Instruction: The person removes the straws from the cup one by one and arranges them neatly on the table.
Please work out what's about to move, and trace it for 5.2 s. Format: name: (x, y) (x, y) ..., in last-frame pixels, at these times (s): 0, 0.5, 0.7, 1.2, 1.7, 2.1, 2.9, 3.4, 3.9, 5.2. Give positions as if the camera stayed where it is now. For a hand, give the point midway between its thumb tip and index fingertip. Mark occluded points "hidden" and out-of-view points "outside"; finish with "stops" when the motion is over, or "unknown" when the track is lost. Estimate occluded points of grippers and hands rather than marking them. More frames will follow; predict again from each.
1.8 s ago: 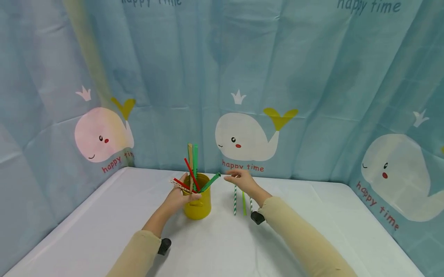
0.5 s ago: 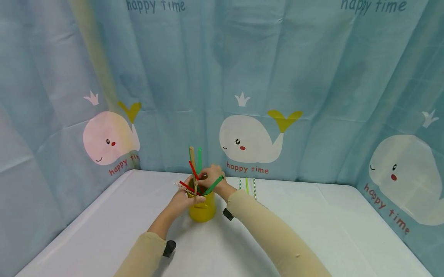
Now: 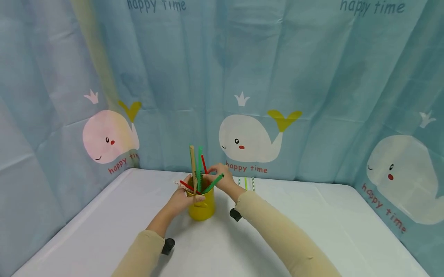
thin red straw: (206, 172) (220, 165) (226, 163) (238, 157) (251, 163) (257, 168) (264, 186) (264, 194) (265, 199) (263, 198)
right hand: (200, 177) (212, 167) (218, 162) (235, 149) (249, 150) (254, 157) (258, 176) (259, 185) (258, 192) (257, 198)

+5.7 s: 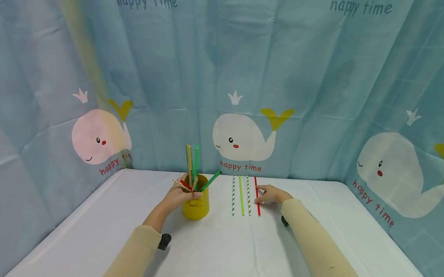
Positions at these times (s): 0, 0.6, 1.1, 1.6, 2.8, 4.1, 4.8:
thicker red straw: (187, 185) (187, 185) (187, 185) (187, 185) (186, 188) (198, 177) (222, 151)
right hand: (252, 196) (256, 192) (248, 189) (218, 191) (179, 180) (188, 170) (220, 138)

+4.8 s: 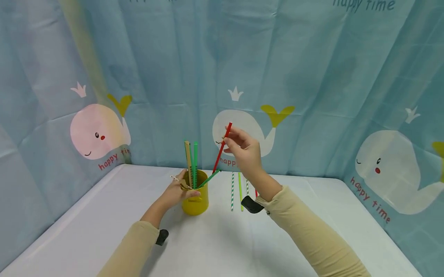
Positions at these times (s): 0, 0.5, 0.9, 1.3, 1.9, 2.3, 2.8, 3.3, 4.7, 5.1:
thicker red straw: (222, 148) (245, 159) (264, 169) (269, 182) (270, 190) (268, 193) (270, 194) (268, 194) (265, 193) (265, 193)
right hand: (220, 134) (246, 140) (261, 151) (268, 165) (263, 178) (261, 184) (264, 187) (264, 194) stops

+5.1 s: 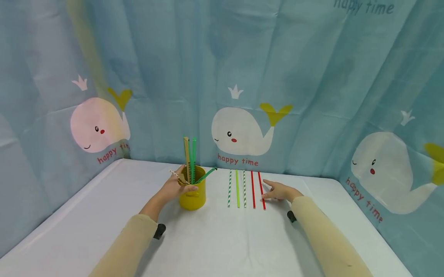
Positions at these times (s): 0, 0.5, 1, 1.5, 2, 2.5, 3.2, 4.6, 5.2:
white straw with red pattern: (177, 175) (177, 175) (177, 175) (177, 175) (177, 175) (177, 175) hidden (206, 159) (229, 151)
right hand: (258, 190) (261, 182) (249, 174) (234, 172) (207, 178) (182, 168) (167, 165) (202, 148) (234, 132)

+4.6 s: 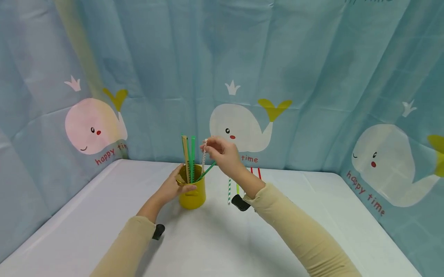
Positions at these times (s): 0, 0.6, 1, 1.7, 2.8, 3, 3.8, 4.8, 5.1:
white straw with red pattern: (204, 158) (226, 149) (243, 158) (258, 165) (274, 175) (273, 178) (271, 187) (272, 191) (272, 190)
right hand: (199, 147) (230, 129) (243, 135) (256, 146) (272, 156) (271, 159) (267, 174) (269, 191) (269, 191)

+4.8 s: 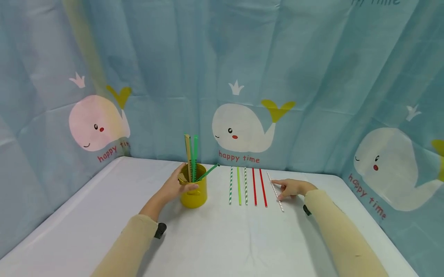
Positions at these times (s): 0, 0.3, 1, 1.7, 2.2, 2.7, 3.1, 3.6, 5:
thick green straw: (207, 172) (207, 172) (207, 172) (207, 172) (207, 172) (207, 172) (207, 172) (208, 172) (232, 165)
right hand: (271, 192) (270, 192) (268, 189) (270, 188) (256, 179) (234, 177) (214, 173) (200, 168) (236, 156)

